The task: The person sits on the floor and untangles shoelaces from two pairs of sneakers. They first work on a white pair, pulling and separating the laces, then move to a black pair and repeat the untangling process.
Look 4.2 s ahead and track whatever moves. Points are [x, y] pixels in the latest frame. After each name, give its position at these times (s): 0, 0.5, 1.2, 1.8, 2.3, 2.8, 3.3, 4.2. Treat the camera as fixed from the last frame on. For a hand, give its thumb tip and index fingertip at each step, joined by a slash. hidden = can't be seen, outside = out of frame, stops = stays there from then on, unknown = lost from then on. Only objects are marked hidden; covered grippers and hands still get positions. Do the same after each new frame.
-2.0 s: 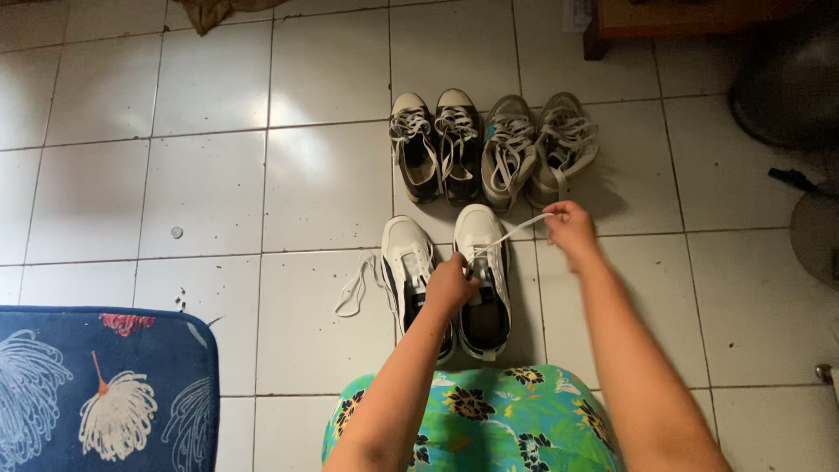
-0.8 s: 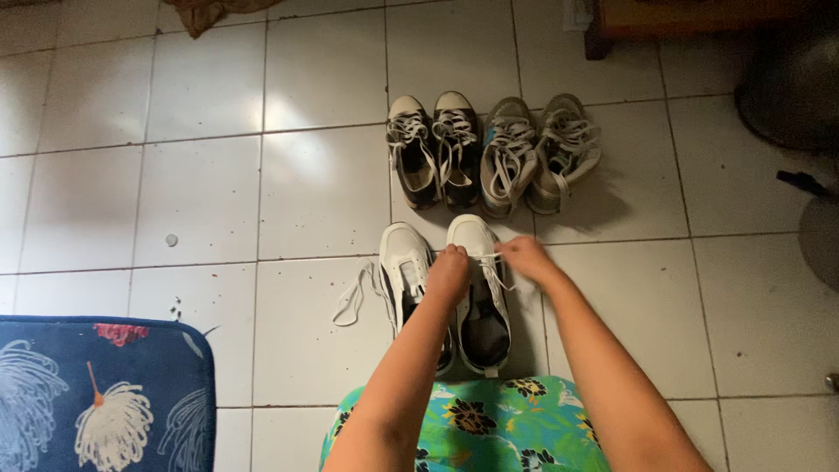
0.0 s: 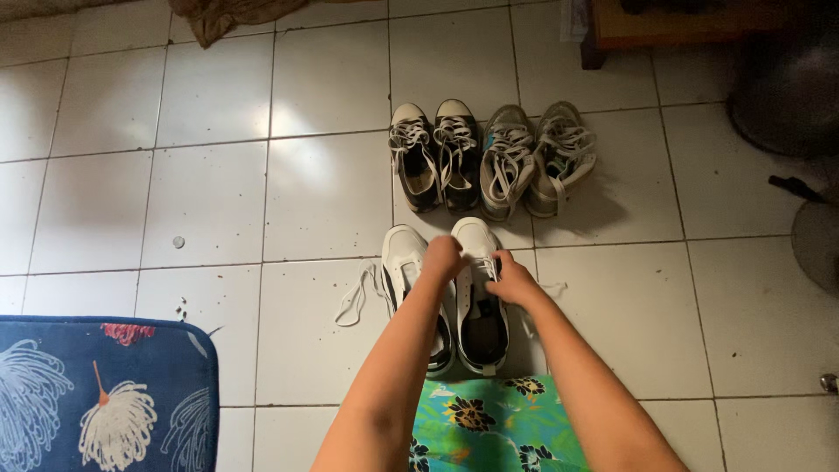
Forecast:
white shoelace: [485, 267] [486, 264] [479, 263] [488, 279] [473, 269] [507, 233] [500, 213] [592, 303]
left hand: [466, 260]/[459, 251] [468, 256]/[468, 262] [467, 247]/[464, 256] [480, 333]/[474, 332] [479, 286]/[459, 277] [475, 280]/[457, 273] [500, 262]/[449, 203] [592, 309]/[586, 291]
right hand: [487, 285]/[495, 253] [489, 283]/[495, 255] [492, 284]/[502, 265] [489, 269]/[497, 245] [477, 262]/[480, 258] [509, 188]/[511, 188] [518, 209]/[522, 197] [592, 298]/[584, 286]

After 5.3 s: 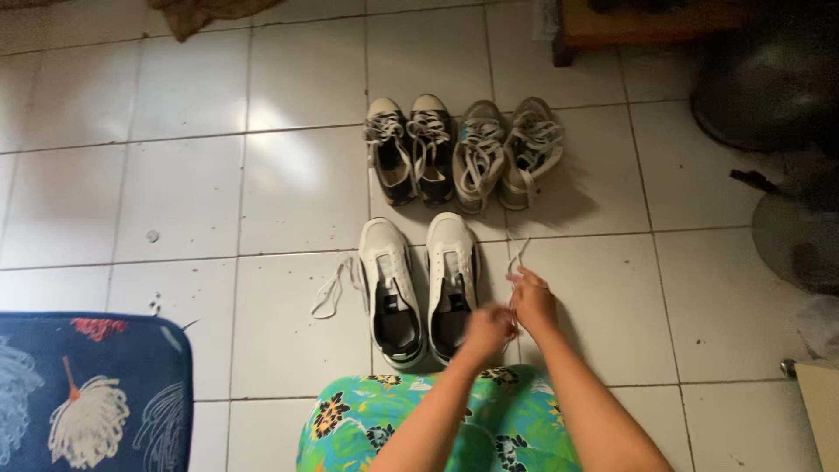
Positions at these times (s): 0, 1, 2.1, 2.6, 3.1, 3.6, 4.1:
white sneaker with black trim: [391, 291] [391, 291] [376, 276] [377, 289] [359, 287] stops
white sneaker with black trim: [452, 286] [452, 286] [430, 278] [452, 289] [444, 287] [456, 291] [449, 292]
white shoelace: [516, 267] [486, 265] [486, 265] [486, 265] [489, 284] [543, 270] [496, 258]
left hand: [507, 314]/[512, 316] [355, 289]/[361, 285] [384, 293]/[359, 273] [365, 319]/[361, 281] [436, 320]/[420, 284] [442, 323]/[427, 283] [441, 229]/[450, 228]
right hand: [514, 288]/[507, 279] [464, 297]/[471, 275] [438, 301]/[454, 265] [470, 311]/[479, 286] [498, 296]/[501, 287] [546, 260]/[541, 259] [512, 237]/[507, 237]

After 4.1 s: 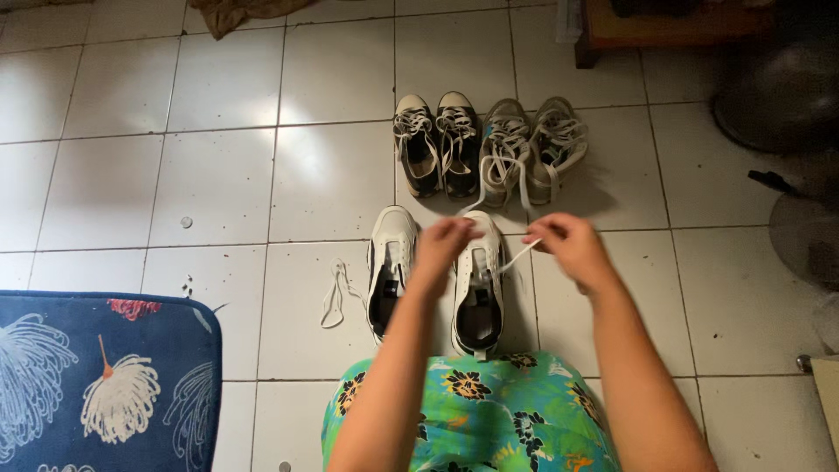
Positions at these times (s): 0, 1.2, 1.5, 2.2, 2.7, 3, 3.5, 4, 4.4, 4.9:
white sneaker with black trim: [389, 271] [389, 271] [389, 271] [389, 271] [389, 271] [389, 271] [389, 271] [395, 271] [378, 275] [299, 230]
white sneaker with black trim: [478, 285] [478, 285] [478, 285] [478, 285] [478, 285] [478, 285] [478, 285] [478, 278] [428, 281] [346, 227]
white shoelace: [522, 246] [509, 251] [519, 247] [560, 254] [609, 276] [551, 263] [539, 257] [390, 216] stops
white shoelace: [336, 295] [336, 295] [336, 295] [336, 295] [336, 295] [342, 279] [355, 281] hidden hidden hidden
left hand: [466, 221]/[474, 221] [450, 265]/[437, 228] [441, 257]/[447, 253] [535, 249]/[539, 248] [441, 259]/[444, 239] [349, 289]/[328, 277] [362, 306]/[349, 297] [393, 296]/[369, 282] [369, 321]/[361, 288] [290, 274]/[284, 249]
right hand: [535, 229]/[530, 229] [538, 257]/[529, 262] [563, 255]/[554, 259] [541, 309]/[556, 246] [591, 279]/[577, 278] [541, 279]/[547, 267] [527, 303]/[529, 280] [522, 290]/[521, 282] [447, 309]/[467, 275] [363, 258]/[378, 219]

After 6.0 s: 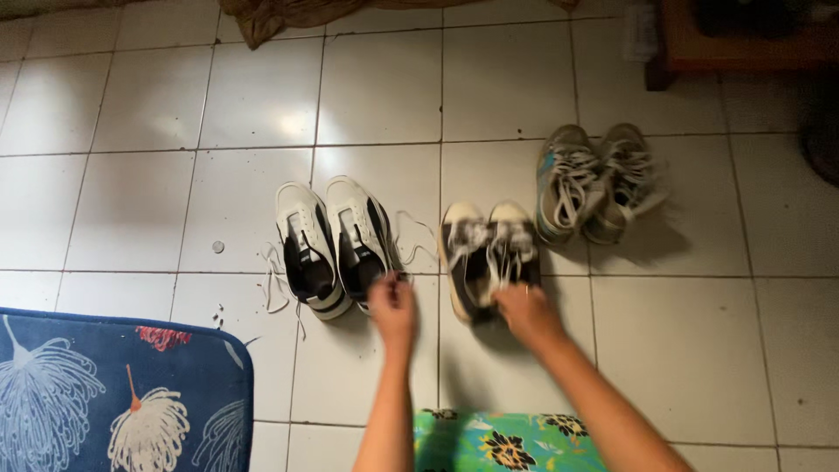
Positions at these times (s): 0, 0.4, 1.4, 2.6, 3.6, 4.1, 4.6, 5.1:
white shoelace: [413, 239] [413, 239] [448, 262] [444, 240] stops
black canvas sneaker with white toe cap: [468, 262] [530, 333] [549, 341] [549, 341] [549, 341] [540, 338] stops
black canvas sneaker with white toe cap: [514, 256] [588, 336] [617, 342] [635, 376] stops
white lace of canvas sneaker: [468, 239] [468, 239] [468, 239] [536, 309] [548, 338] [532, 310] [550, 310] [597, 316]
left hand: [408, 286]/[394, 273] [517, 362]/[498, 317] [453, 296]/[473, 277] [518, 316]/[515, 317] [511, 338]/[507, 337] [522, 317]/[515, 317] [525, 318]/[512, 298] [521, 320]/[518, 297]
right hand: [501, 308]/[494, 297] [556, 380]/[546, 368] [555, 355]/[557, 330] [547, 318]/[546, 314] [573, 337]/[571, 332] [543, 320]/[545, 315] [581, 309]/[592, 303] [667, 298]/[673, 291]

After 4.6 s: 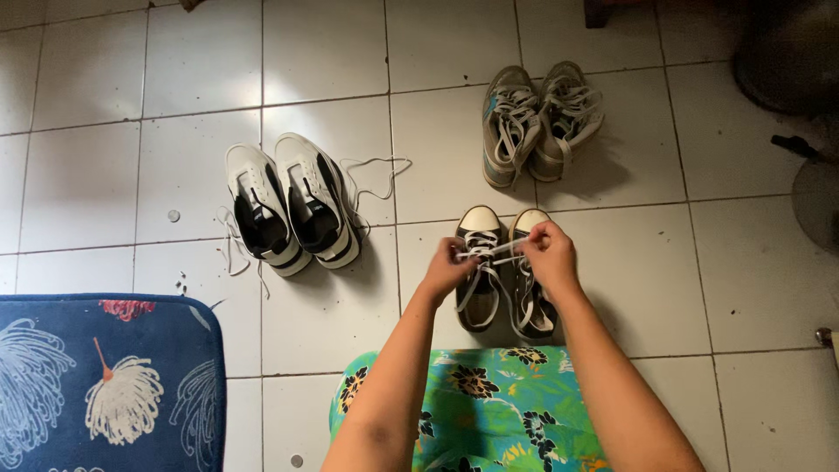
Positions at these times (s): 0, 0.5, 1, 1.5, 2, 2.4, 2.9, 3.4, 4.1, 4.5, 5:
white lace of canvas sneaker: [493, 249] [530, 246] [486, 242] [471, 248] [472, 259] [462, 251] [482, 258] [532, 254] [457, 250] [469, 251] [503, 227]
left hand: [474, 261]/[462, 246] [471, 263]/[467, 244] [471, 246]/[478, 224] [453, 221]/[450, 230] [475, 341]/[479, 344] [461, 271]/[442, 264] [453, 272]/[447, 272] [454, 274]/[447, 271] [459, 273]/[451, 276] stops
right hand: [521, 245]/[530, 239] [590, 224]/[596, 217] [475, 289]/[490, 244] [494, 289]/[510, 245] [484, 284]/[493, 239] [473, 254]/[478, 249] [505, 247]/[506, 252] [603, 236]/[622, 243] [466, 248]/[466, 247] [468, 226]/[472, 226] [540, 169]/[532, 170]

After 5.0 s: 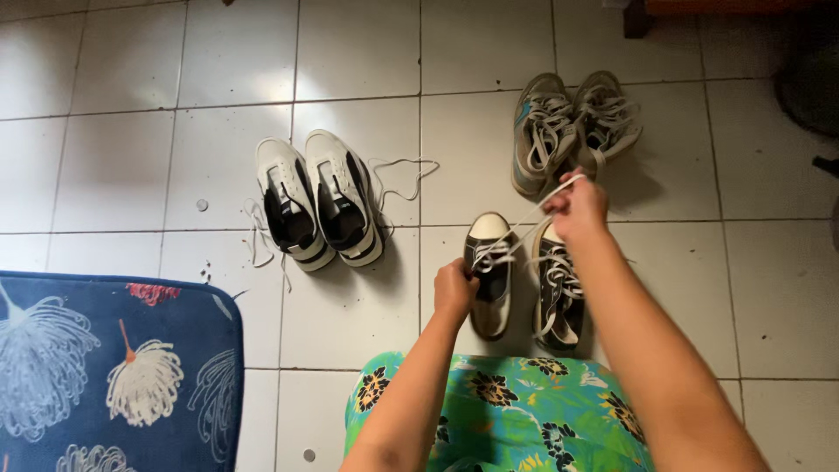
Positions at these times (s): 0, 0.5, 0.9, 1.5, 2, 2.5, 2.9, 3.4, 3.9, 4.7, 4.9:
black canvas sneaker with white toe cap: [489, 275] [487, 279] [484, 277] [483, 281] [483, 282] [499, 276] [501, 280] [513, 270] [500, 275] [477, 274] [481, 274]
white lace of canvas sneaker: [522, 232] [550, 218] [501, 258] [488, 257] [486, 260] [479, 255] [476, 262] [507, 239] [504, 246] [541, 227] [547, 229]
left hand: [472, 280]/[467, 278] [472, 280]/[465, 275] [479, 258]/[473, 254] [482, 248]/[478, 246] [456, 233]/[456, 243] [428, 241]/[423, 240] [402, 232]/[391, 235] [406, 297]/[401, 278] [481, 267]/[474, 254] [465, 270]/[464, 255] [466, 270]/[465, 256]
right hand: [563, 175]/[554, 175] [673, 101]/[652, 130] [534, 337]/[531, 319] [494, 264]/[500, 261] [510, 266]/[515, 258] [526, 254]/[530, 250] [523, 251]/[531, 248] [524, 231]/[525, 229] [521, 245]/[522, 239] [619, 180]/[621, 181] [633, 196]/[639, 193]

